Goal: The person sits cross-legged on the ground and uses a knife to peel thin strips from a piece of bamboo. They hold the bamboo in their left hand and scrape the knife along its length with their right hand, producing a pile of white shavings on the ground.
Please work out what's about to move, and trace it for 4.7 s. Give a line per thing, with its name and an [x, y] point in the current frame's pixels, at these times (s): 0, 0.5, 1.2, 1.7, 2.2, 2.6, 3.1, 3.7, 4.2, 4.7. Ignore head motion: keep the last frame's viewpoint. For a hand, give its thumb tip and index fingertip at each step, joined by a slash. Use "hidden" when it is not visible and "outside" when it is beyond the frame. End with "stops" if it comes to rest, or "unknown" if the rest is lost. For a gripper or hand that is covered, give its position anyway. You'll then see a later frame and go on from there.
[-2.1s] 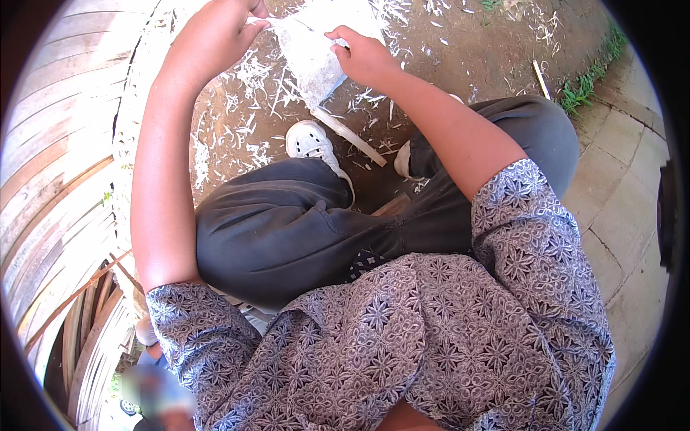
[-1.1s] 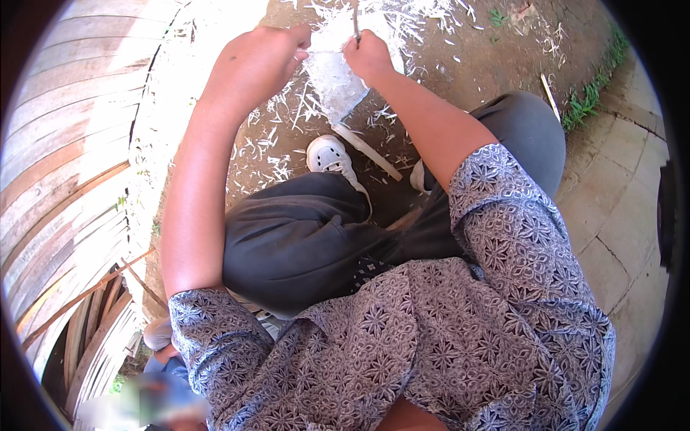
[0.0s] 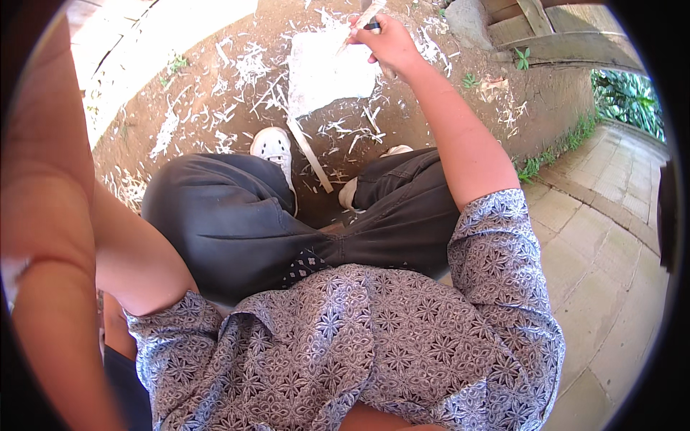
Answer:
knife with wooden handle: [374, 27] [388, 37] [397, 39] [400, 42] [382, 41] [366, 45] [363, 49] [335, 64] [331, 68] [319, 56]
thin pale bamboo strip: [364, 22] [376, 34] [380, 11] [339, 41] [336, 44] [322, 56] [321, 55] [330, 58] [322, 50] [315, 47]
right hand: [353, 32]/[355, 29] [369, 39]/[371, 36] [374, 17]/[374, 19] [386, 25]/[387, 32] [373, 43]/[383, 39] [361, 52]/[369, 42] [363, 58]/[366, 46] [339, 77]/[339, 71] [335, 82]/[336, 79] [325, 69]/[324, 70]

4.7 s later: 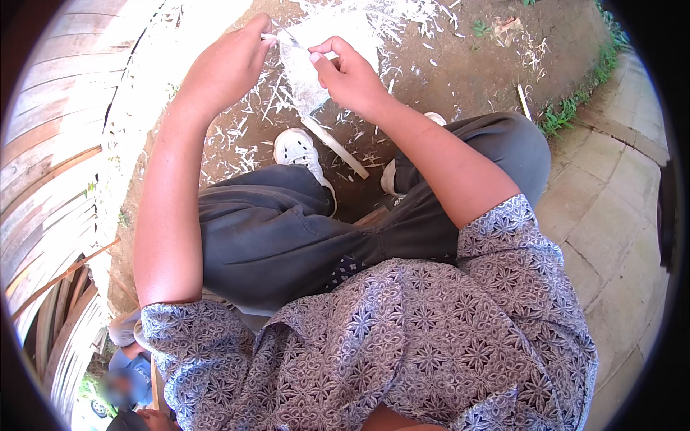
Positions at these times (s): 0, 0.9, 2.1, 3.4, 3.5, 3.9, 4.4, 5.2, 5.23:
knife with wooden handle: [304, 48] [299, 46] [307, 62] [294, 54] [310, 55] [302, 47] [331, 56] [300, 47] [298, 49]
left hand: [271, 38]/[260, 37] [278, 44]/[262, 41] [247, 60]/[251, 50] [272, 58]/[255, 58] [270, 58]/[254, 59] [272, 53]/[256, 55] [269, 53]/[252, 56] [262, 57]/[250, 56] [261, 57]/[250, 56]
right hand: [314, 60]/[315, 60] [309, 59]/[313, 59] [317, 71]/[320, 70] [307, 63]/[309, 63] [321, 69]/[325, 69] [316, 61]/[318, 64] [333, 65]/[341, 67] [311, 58]/[313, 61] [307, 59]/[310, 62]

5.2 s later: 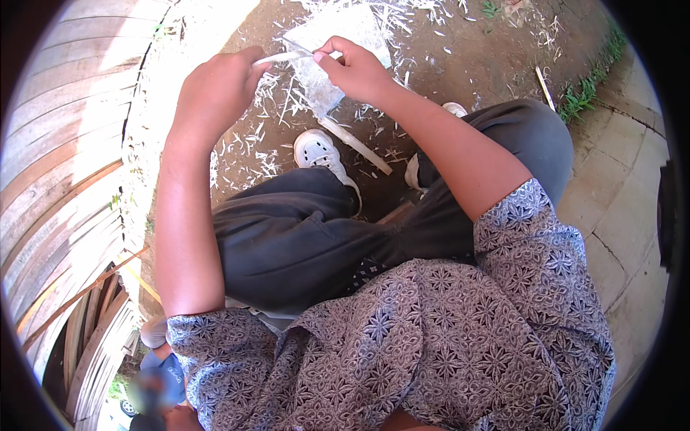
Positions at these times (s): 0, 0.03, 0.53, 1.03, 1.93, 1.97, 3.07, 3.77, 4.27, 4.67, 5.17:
knife with wooden handle: [305, 50] [303, 52] [323, 57] [291, 54] [291, 48] [290, 50] [352, 56] [352, 56] [324, 52] [307, 47] [349, 47]
thin pale bamboo strip: [286, 56] [284, 56] [297, 56] [279, 55] [280, 50] [280, 50] [304, 47] [307, 48] [296, 50] [292, 50] [309, 54]
left hand: [265, 66]/[254, 66] [264, 66]/[254, 66] [267, 62]/[255, 64] [264, 60]/[253, 63] [270, 50]/[260, 61] [270, 50]/[260, 61] [276, 44]/[261, 61] [283, 47]/[263, 58] [275, 48]/[258, 60] [273, 53]/[258, 62] [271, 62]/[258, 67]
right hand: [317, 60]/[321, 62] [314, 61]/[317, 63] [336, 65]/[343, 67] [303, 62]/[309, 64] [304, 59]/[309, 60] [299, 61]/[305, 62] [360, 66]/[366, 65] [358, 66]/[365, 66] [345, 63]/[353, 64] [316, 56]/[321, 57] [354, 56]/[364, 57]

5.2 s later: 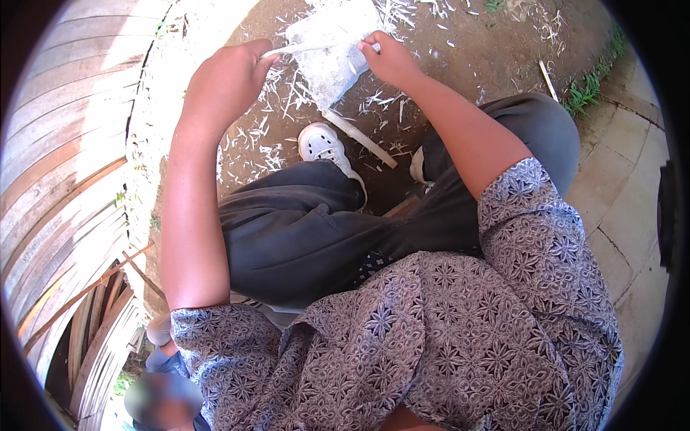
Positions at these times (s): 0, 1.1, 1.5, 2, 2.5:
knife with wooden handle: [351, 40] [337, 22] [337, 36] [318, 43] [307, 36]
thin pale bamboo strip: [312, 46] [305, 55] [307, 39] [302, 43] [297, 40]
left hand: [273, 54]/[260, 60] [280, 54]/[262, 78] [282, 43]/[258, 57] [287, 48]/[260, 65] [287, 46]/[260, 63]
right hand: [357, 48]/[368, 50] [327, 24]/[339, 19] [343, 46]/[344, 42] [331, 57]/[332, 52] [316, 44]/[317, 44]

